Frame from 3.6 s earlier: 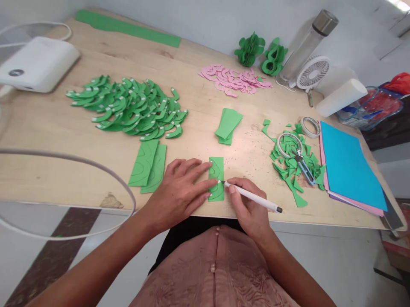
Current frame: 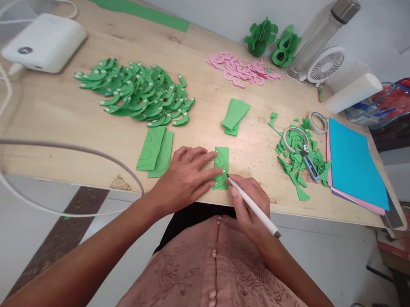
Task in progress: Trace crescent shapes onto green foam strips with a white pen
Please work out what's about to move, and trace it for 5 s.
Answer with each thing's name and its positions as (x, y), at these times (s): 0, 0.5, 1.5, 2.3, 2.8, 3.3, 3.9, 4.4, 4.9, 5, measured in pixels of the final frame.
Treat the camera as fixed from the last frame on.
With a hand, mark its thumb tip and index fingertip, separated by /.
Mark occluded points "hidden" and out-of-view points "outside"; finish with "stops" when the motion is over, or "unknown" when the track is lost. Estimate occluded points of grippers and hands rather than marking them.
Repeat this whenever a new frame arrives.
white pen: (254, 206) (244, 214) (245, 215) (244, 216) (252, 205) (248, 203) stops
right hand: (235, 190)/(226, 179) (230, 192)/(222, 180) (231, 193)/(222, 179) (228, 194)/(220, 181) (230, 194)/(224, 191) (227, 191)/(221, 194) stops

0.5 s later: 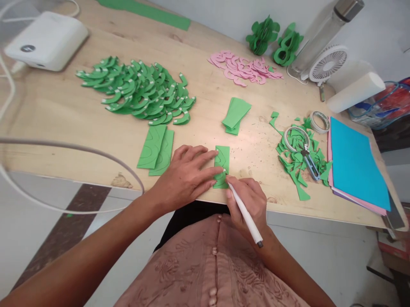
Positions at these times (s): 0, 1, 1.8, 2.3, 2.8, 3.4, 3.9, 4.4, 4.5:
white pen: (245, 213) (246, 214) (244, 215) (253, 204) (249, 202) stops
right hand: (230, 191)/(223, 179) (232, 192)/(222, 178) (228, 193)/(221, 180) (230, 193)/(224, 190) (227, 190)/(222, 192) stops

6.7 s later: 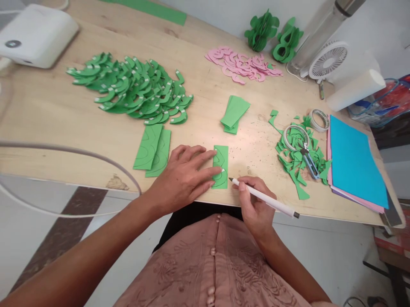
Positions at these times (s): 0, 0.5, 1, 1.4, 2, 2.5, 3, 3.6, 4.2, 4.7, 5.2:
white pen: (265, 198) (260, 201) (260, 199) (262, 198) (260, 198) (250, 207) (242, 213) stops
left hand: (211, 180)/(219, 173) (212, 179)/(220, 173) (212, 179)/(219, 174) (212, 179)/(219, 174) (212, 179)/(219, 173) (212, 179)/(221, 173) (211, 179)/(217, 169) (211, 179)/(214, 170) (211, 176)/(214, 164) (207, 176)/(212, 169) (206, 175)/(213, 167)
right hand: (241, 185)/(236, 184) (238, 188)/(230, 184) (238, 186)/(230, 187) (239, 186)/(230, 187) (237, 186)/(229, 188) (233, 189)/(226, 176) (228, 189)/(223, 178) stops

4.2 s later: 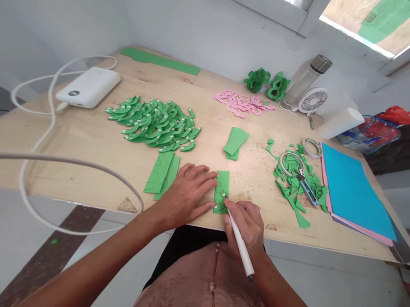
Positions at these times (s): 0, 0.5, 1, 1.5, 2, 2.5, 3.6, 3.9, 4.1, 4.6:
left hand: (214, 200)/(217, 188) (210, 200)/(215, 193) (209, 199)/(216, 192) (208, 200)/(216, 190) (209, 202)/(216, 191) (211, 200)/(214, 191) (213, 201)/(213, 191) (213, 202)/(211, 193) stops

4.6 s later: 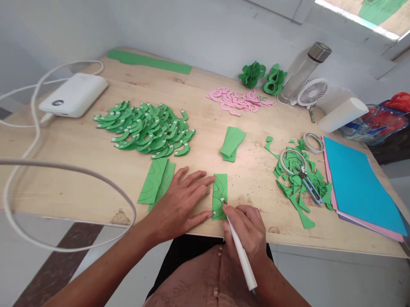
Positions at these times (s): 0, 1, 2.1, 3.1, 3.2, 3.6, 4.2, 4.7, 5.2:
white pen: (241, 252) (247, 191) (239, 194) (244, 200) (244, 201) (246, 204) (247, 195) (243, 194) (243, 196)
right hand: (229, 220)/(221, 207) (226, 186)/(224, 184) (221, 186)/(217, 187) (224, 192)/(221, 192) (225, 192)/(222, 193) (226, 194)/(222, 196) (225, 190)/(222, 195) stops

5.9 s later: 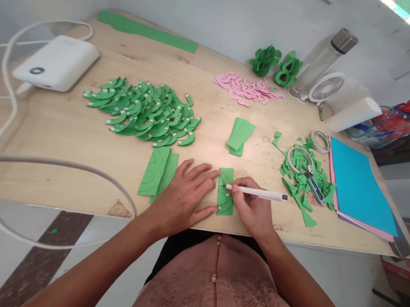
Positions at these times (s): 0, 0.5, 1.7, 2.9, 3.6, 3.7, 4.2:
white pen: (256, 193) (257, 192) (257, 195) (264, 206) (246, 239) stops
right hand: (234, 187)/(230, 191) (235, 186)/(232, 190) (235, 186)/(231, 191) (239, 193)/(234, 190) (234, 213)/(225, 200) stops

